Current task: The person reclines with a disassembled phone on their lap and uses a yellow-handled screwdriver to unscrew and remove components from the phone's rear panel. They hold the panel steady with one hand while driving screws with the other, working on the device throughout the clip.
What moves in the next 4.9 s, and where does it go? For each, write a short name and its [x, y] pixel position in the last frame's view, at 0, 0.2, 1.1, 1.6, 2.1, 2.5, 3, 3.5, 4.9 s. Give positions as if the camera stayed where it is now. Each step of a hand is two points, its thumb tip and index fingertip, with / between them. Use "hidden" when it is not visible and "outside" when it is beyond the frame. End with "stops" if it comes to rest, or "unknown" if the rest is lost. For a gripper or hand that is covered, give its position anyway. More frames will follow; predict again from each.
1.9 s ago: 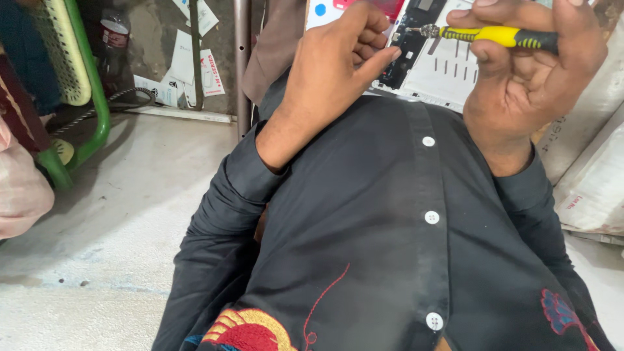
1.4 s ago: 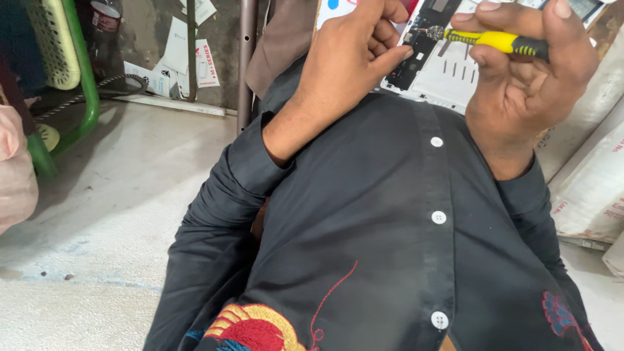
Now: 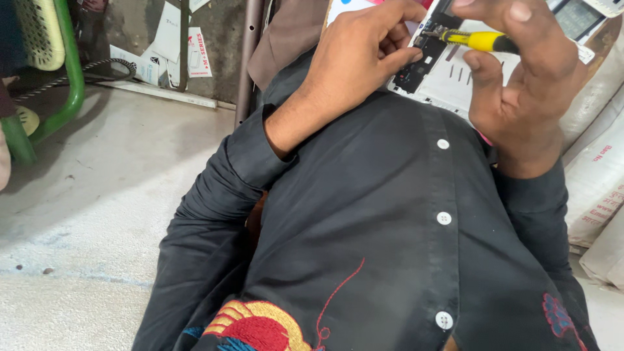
left hand: [418, 53]/[424, 12] [418, 51]/[423, 11] [418, 51]/[426, 14] [419, 51]/[426, 17] [417, 55]/[425, 18] [414, 56]/[416, 23] stops
right hand: [447, 54]/[501, 12] [443, 54]/[491, 19] [441, 55]/[487, 20] [439, 51]/[477, 23] [442, 49]/[479, 26] [439, 39]/[490, 7] [434, 49]/[486, 19] [443, 50]/[484, 27] [448, 44]/[491, 17]

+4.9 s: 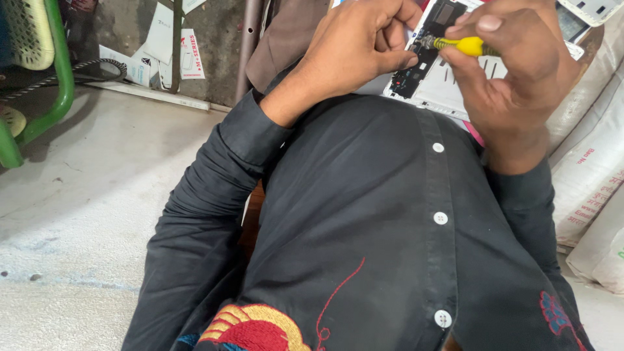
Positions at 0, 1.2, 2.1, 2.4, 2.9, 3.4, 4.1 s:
right hand: [443, 49]/[486, 24] [456, 54]/[496, 23] [462, 54]/[504, 22] [450, 57]/[496, 23] [452, 62]/[485, 43] [440, 64]/[475, 44] [437, 57]/[480, 46]

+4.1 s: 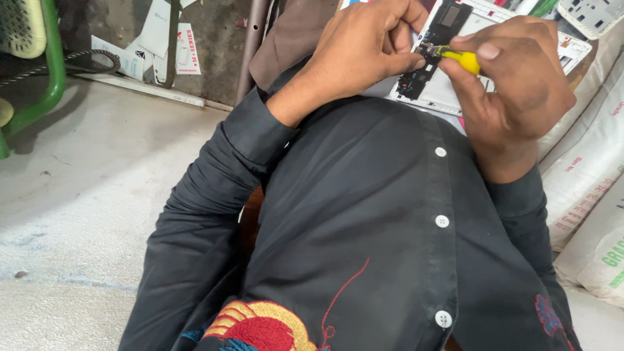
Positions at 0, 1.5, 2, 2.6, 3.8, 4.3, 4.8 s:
yellow and black screwdriver: [467, 60] [476, 59] [481, 59] [482, 56] [474, 62] [467, 63] [464, 60]
left hand: [421, 61]/[417, 32] [431, 57]/[428, 24] [433, 57]/[429, 25] [433, 56]/[430, 25] [429, 59]/[426, 29] [426, 59]/[425, 28] [423, 60]/[418, 28]
right hand: [442, 62]/[488, 53] [448, 61]/[496, 47] [468, 60]/[504, 50] [466, 57]/[509, 40] [457, 56]/[495, 44] [461, 60]/[485, 58] [454, 61]/[483, 48]

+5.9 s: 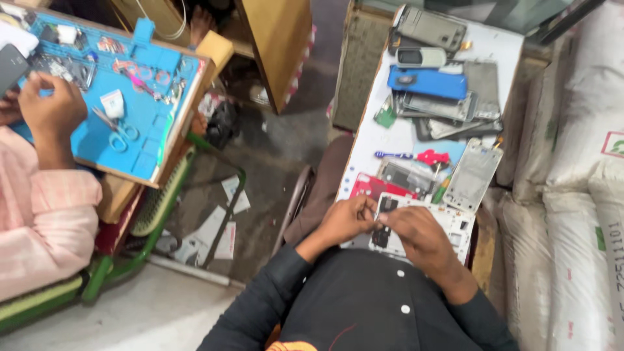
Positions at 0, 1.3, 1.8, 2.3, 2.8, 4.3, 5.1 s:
yellow and black screwdriver: hidden [388, 217] [392, 217] [434, 210] [515, 217] [424, 211] [427, 217]
left hand: [378, 226]/[374, 212] [376, 222]/[372, 207] [376, 223]/[370, 208] [378, 215]/[372, 208] [375, 207]/[373, 206] [375, 203]/[366, 194] [386, 226]/[382, 211]
right hand: [396, 228]/[383, 216] [387, 223]/[386, 209] [386, 220]/[389, 205] [430, 211]/[456, 193] [523, 215]/[550, 202] [423, 208]/[439, 186] [426, 218]/[441, 200]

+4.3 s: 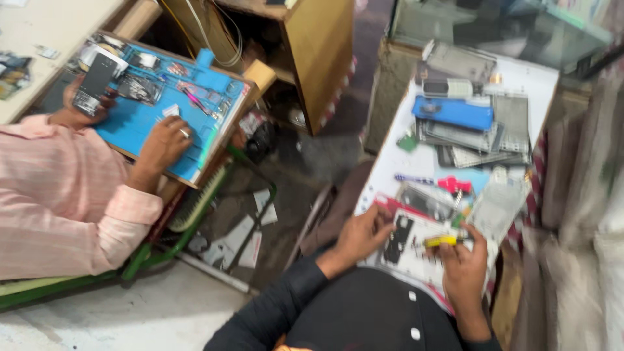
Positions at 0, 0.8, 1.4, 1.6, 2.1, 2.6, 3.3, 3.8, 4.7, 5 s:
left hand: [394, 226]/[386, 217] [401, 250]/[399, 234] [404, 251]/[403, 237] [404, 251]/[405, 239] [405, 251]/[404, 241] [406, 251]/[403, 244] [415, 250]/[418, 240] [417, 244]/[414, 236] [412, 244]/[408, 242] [411, 244]/[407, 242]
right hand: [442, 236]/[461, 216] [443, 246]/[461, 230] [433, 245]/[451, 235] [432, 244]/[451, 234] [431, 244]/[450, 236] [429, 247]/[448, 239] [443, 241]/[460, 233] [443, 229]/[460, 221] [434, 228]/[449, 215] [433, 228]/[448, 215]

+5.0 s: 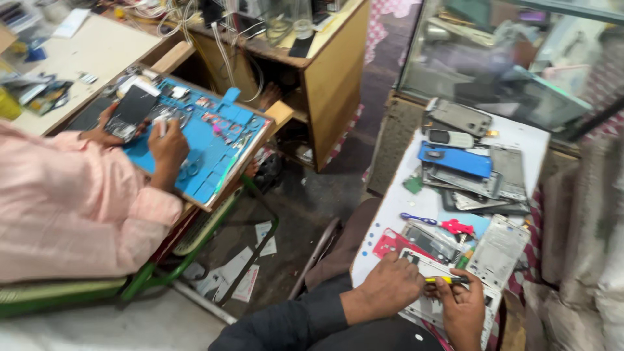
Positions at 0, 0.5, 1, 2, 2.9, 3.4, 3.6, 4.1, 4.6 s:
yellow and black screwdriver: [442, 280] [455, 273] [458, 274] [457, 276] [480, 300] [467, 298] [466, 302] [467, 293] [463, 305]
left hand: [414, 287]/[409, 284] [426, 280]/[420, 279] [428, 281]/[423, 279] [430, 283]/[426, 281] [431, 295]/[432, 280] [422, 294]/[424, 278] [421, 296]/[424, 280] [418, 287]/[422, 276] [412, 298]/[422, 293]
right hand: [436, 272]/[451, 259] [443, 256]/[465, 252] [446, 255]/[468, 252] [449, 261]/[466, 256] [482, 301]/[492, 294] [470, 309]/[491, 296] [467, 311]/[488, 296] [468, 302]/[488, 289] [464, 306]/[462, 302]

